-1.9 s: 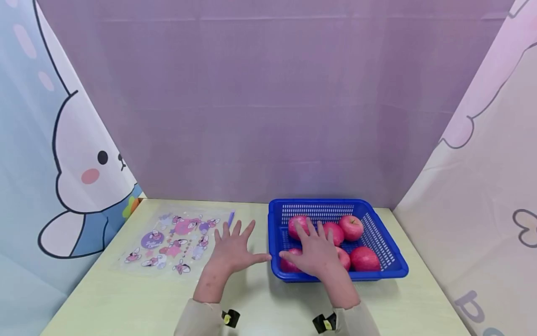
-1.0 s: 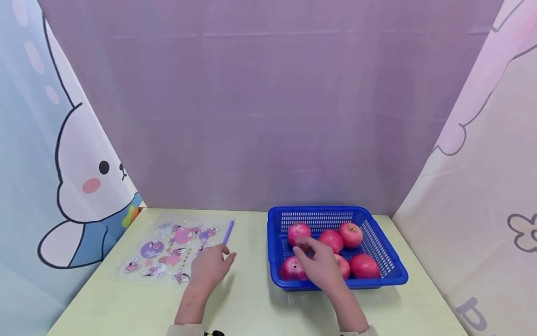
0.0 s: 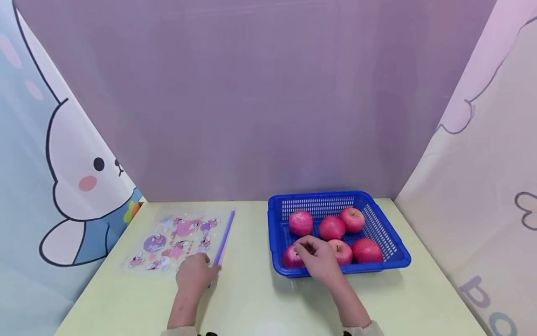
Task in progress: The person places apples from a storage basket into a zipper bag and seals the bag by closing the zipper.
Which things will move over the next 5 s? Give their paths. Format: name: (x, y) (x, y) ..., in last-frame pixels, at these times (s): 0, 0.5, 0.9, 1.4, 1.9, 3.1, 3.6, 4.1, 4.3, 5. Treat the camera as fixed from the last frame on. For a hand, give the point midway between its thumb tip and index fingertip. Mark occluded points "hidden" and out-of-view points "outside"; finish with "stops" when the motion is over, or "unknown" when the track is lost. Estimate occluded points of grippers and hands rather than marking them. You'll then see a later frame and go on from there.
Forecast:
clear cartoon zipper bag: (176, 243) (176, 242) (176, 243) (178, 244) (184, 245) (206, 237) (213, 235) (222, 235) (223, 234) (228, 230)
left hand: (211, 267) (204, 269) (203, 271) (206, 266) (213, 260) (225, 250) (230, 248) (239, 247) (239, 246) (241, 240)
right hand: (294, 247) (289, 247) (289, 247) (287, 245) (283, 244) (267, 243) (264, 235) (262, 236) (261, 235) (254, 228)

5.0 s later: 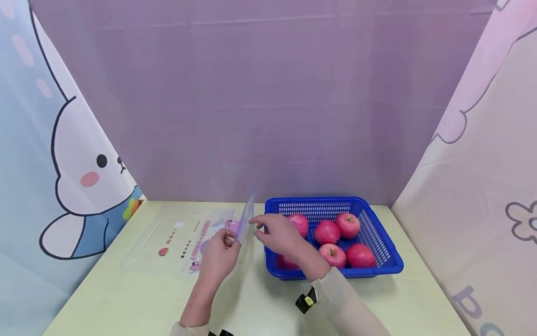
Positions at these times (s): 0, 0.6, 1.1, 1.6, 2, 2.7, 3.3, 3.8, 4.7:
clear cartoon zipper bag: (222, 229) (225, 229) (229, 231) (233, 232) (235, 237) (239, 246) (240, 248) (241, 250) (239, 253)
right hand: (249, 228) (251, 229) (256, 232) (264, 233) (265, 234) (271, 233) stops

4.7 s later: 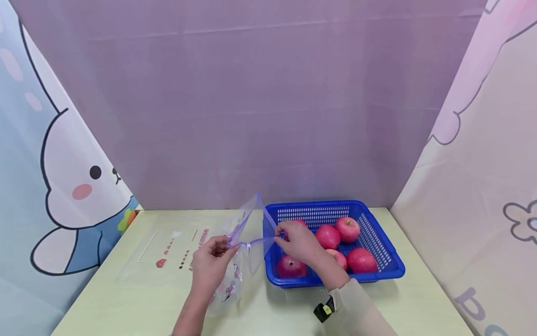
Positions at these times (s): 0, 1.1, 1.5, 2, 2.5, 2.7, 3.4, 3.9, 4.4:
clear cartoon zipper bag: (238, 261) (233, 263) (234, 264) (235, 267) (237, 269) (237, 270) stops
streaked pink-red apple: (300, 224) (300, 224) (300, 224) (300, 224) (300, 224) (295, 233) (290, 234) (288, 234) (292, 230)
left hand: (233, 245) (232, 249) (235, 248) (237, 249) (239, 252) (239, 253) (237, 256) stops
right hand: (273, 238) (291, 227) (300, 219) (297, 218) (289, 225) (289, 228) (286, 234) (286, 236) (289, 231)

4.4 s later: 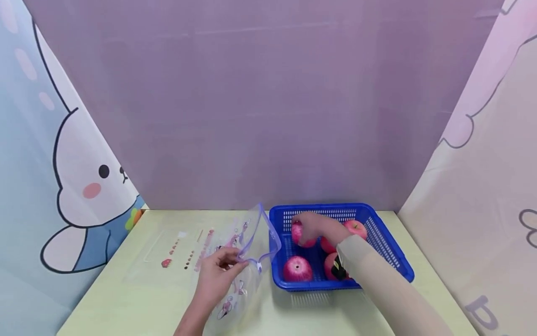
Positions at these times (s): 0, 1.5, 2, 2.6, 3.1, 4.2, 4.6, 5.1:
streaked pink-red apple: (302, 234) (297, 233) (282, 232) (269, 233) (268, 236) (264, 239) (264, 241) (255, 247)
left hand: (244, 260) (250, 261) (252, 261) (252, 262) (254, 264) (252, 263) stops
right hand: (295, 234) (290, 234) (274, 233) (263, 234) (259, 237) (257, 240) stops

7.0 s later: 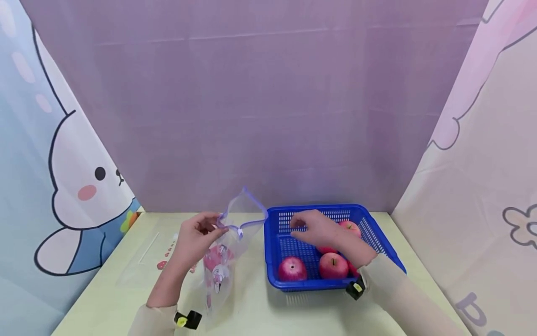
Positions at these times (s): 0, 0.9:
clear cartoon zipper bag: (227, 252) (241, 236)
streaked pink-red apple: (218, 259) (235, 250)
left hand: (222, 225) (241, 210)
right hand: (288, 233) (307, 227)

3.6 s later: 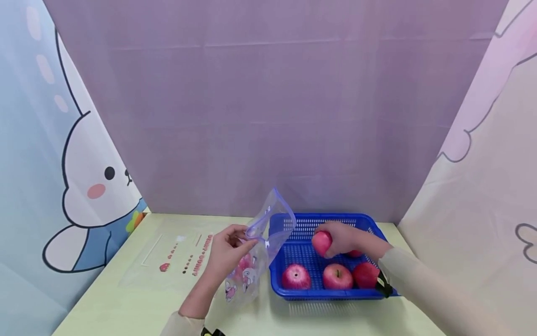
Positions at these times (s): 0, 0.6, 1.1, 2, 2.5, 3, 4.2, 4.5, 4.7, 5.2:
red apple: (323, 243) (325, 240) (329, 231) (322, 209) (318, 207) (310, 209) (286, 223) (284, 226) (283, 228) (280, 230)
left hand: (252, 238) (256, 239) (257, 240) (255, 243) (256, 243) (258, 243) stops
right hand: (318, 246) (318, 241) (323, 231) (317, 206) (321, 204) (308, 210) (285, 224) (282, 227) (281, 228) (277, 229)

